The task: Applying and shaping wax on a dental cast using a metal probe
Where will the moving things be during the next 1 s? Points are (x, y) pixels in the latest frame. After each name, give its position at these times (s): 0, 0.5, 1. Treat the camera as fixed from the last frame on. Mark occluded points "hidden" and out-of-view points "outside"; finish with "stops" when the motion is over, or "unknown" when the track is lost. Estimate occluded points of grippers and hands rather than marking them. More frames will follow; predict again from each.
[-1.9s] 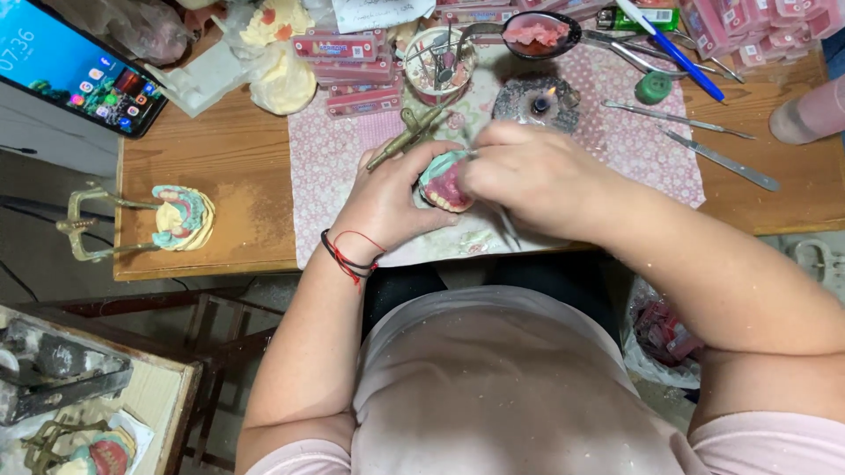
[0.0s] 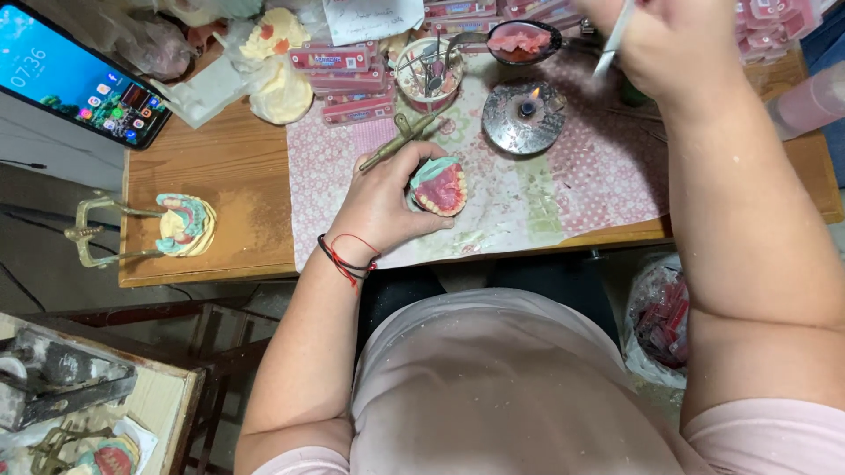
metal wax probe: hidden (543, 190) (537, 206)

